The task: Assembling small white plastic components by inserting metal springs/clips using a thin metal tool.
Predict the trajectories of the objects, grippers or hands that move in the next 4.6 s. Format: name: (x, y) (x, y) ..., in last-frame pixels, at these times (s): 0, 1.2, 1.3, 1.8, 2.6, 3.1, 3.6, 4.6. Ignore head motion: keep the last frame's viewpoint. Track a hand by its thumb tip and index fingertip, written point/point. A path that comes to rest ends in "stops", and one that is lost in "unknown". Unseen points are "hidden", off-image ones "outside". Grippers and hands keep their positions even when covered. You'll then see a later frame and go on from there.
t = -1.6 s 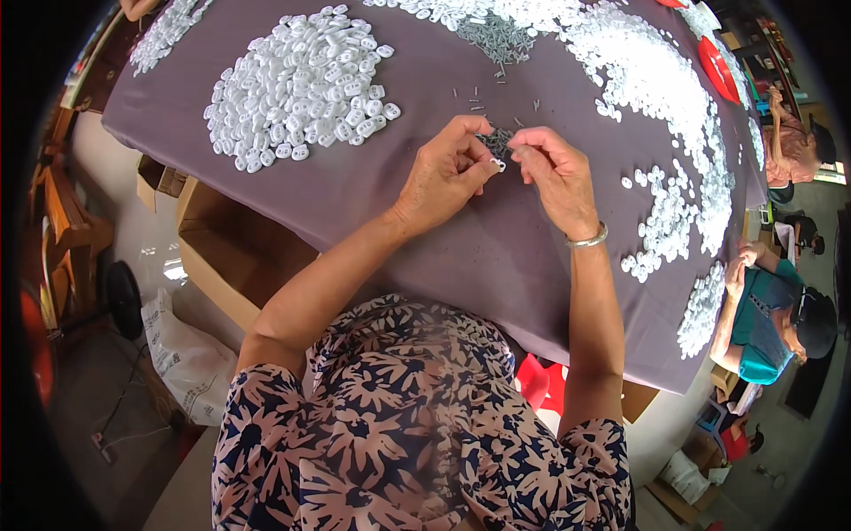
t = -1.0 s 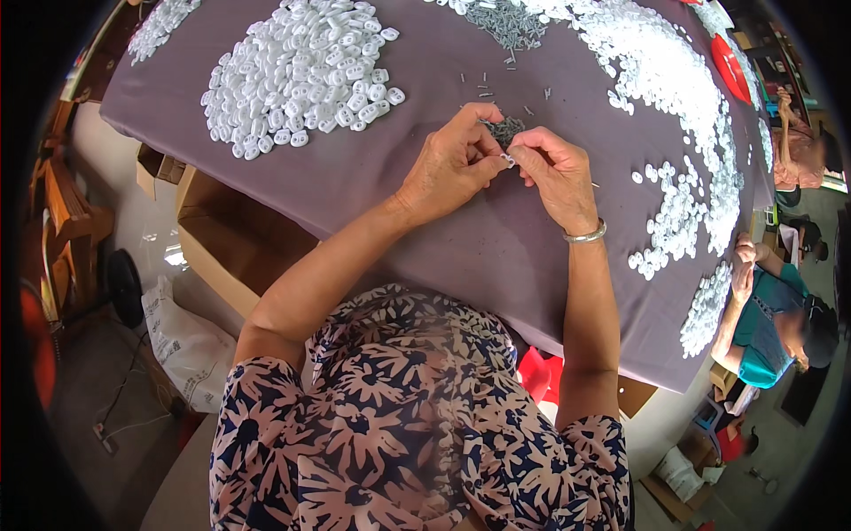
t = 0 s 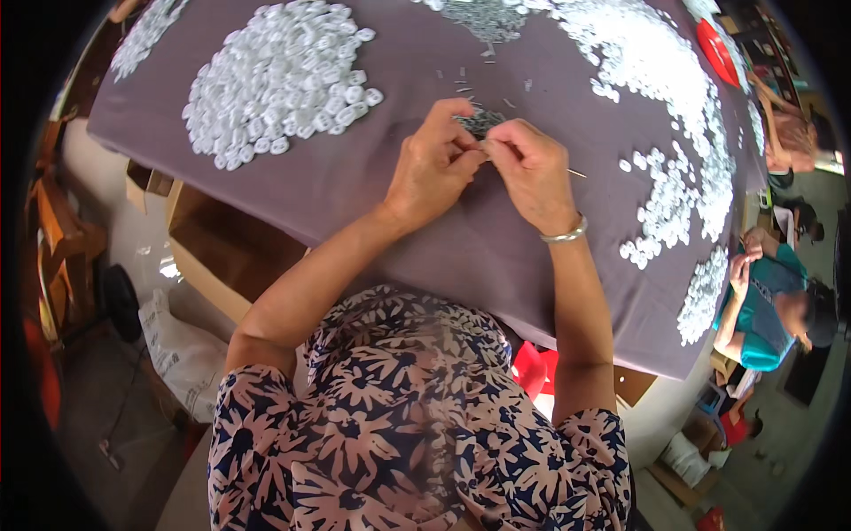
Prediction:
small white plastic base piece: (483, 149) (483, 154) (485, 153) (490, 149) (466, 171) stops
white oval plastic cap: (625, 165) (625, 165) (625, 165) (622, 156) hidden hidden hidden (568, 168)
left hand: (478, 153)/(470, 113) (475, 153)/(462, 118) (477, 152)/(464, 117) (483, 149)/(469, 114) (459, 174)/(458, 142) (460, 173)/(460, 143) (461, 175)/(461, 146) (461, 175)/(464, 150)
right hand: (491, 140)/(495, 142) (590, 137)/(590, 131) (628, 154)/(627, 143) (628, 160)/(625, 148) (532, 150)/(533, 143) (526, 145)/(535, 146) (520, 149)/(519, 147) (485, 140)/(500, 140)

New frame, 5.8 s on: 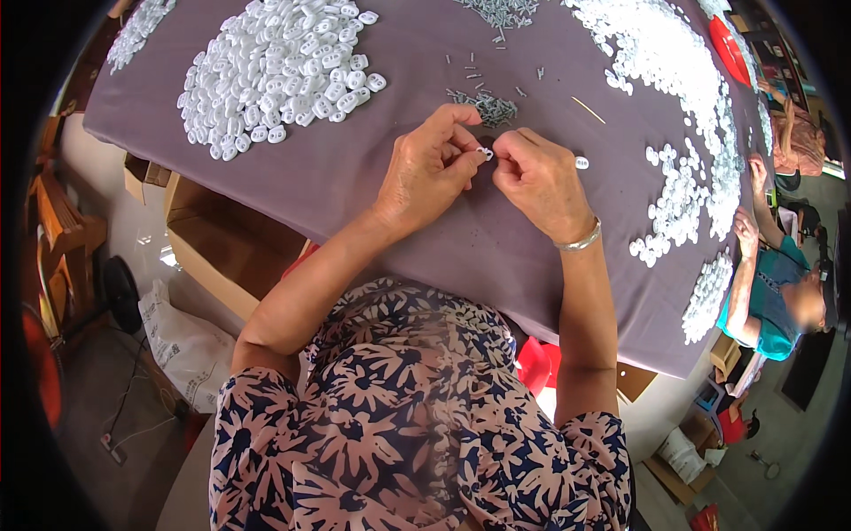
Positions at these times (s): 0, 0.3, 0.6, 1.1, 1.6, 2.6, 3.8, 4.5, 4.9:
small white plastic base piece: (485, 154) (474, 138) (471, 137) (495, 155) (496, 158) (496, 159) (480, 156) (492, 161) (491, 161)
small grey metal spring: hidden (501, 152) (499, 152) (508, 131) (497, 151) (497, 152) hidden (493, 151) (493, 152)
left hand: (477, 156)/(477, 125) (469, 143)/(463, 113) (465, 140)/(457, 106) (487, 155)/(482, 118) (487, 160)/(487, 116) (486, 157)/(486, 119) (470, 158)/(469, 113) (483, 160)/(475, 117) (484, 161)/(477, 118)
right hand: (510, 157)/(510, 154) (524, 149)/(524, 141) (508, 151)/(510, 144) (516, 136)/(512, 134) (507, 141)/(501, 145) (504, 140)/(499, 147) (489, 145)/(495, 150) (588, 159)/(593, 155) (579, 168)/(589, 164)

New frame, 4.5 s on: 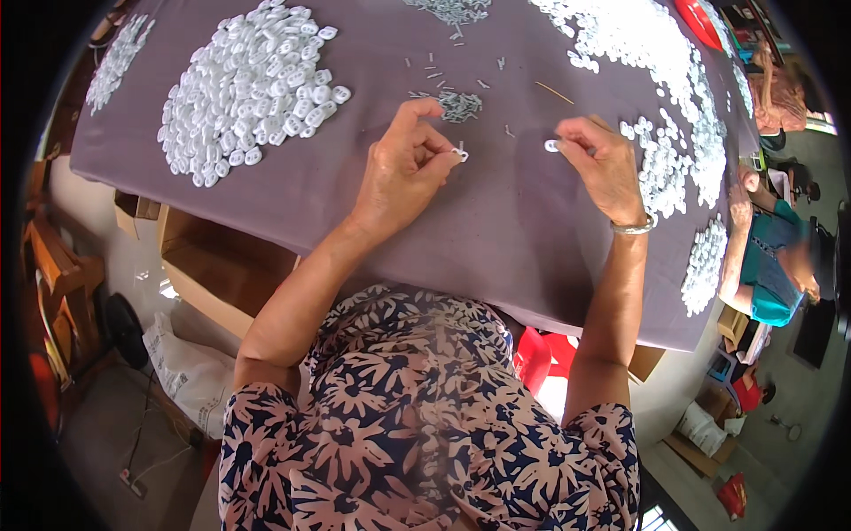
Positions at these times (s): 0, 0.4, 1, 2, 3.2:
white oval plastic cap: (552, 146) (548, 142) (541, 144) (462, 133) (461, 139)
left hand: (452, 156)/(438, 115) (453, 157)/(441, 116) (455, 154)/(451, 142) (453, 154)/(456, 147) (457, 156)/(446, 125)
right hand: (559, 141)/(564, 136) (552, 151)/(562, 146) (543, 149)/(550, 144) (474, 128)/(466, 123) (476, 132)/(472, 124)

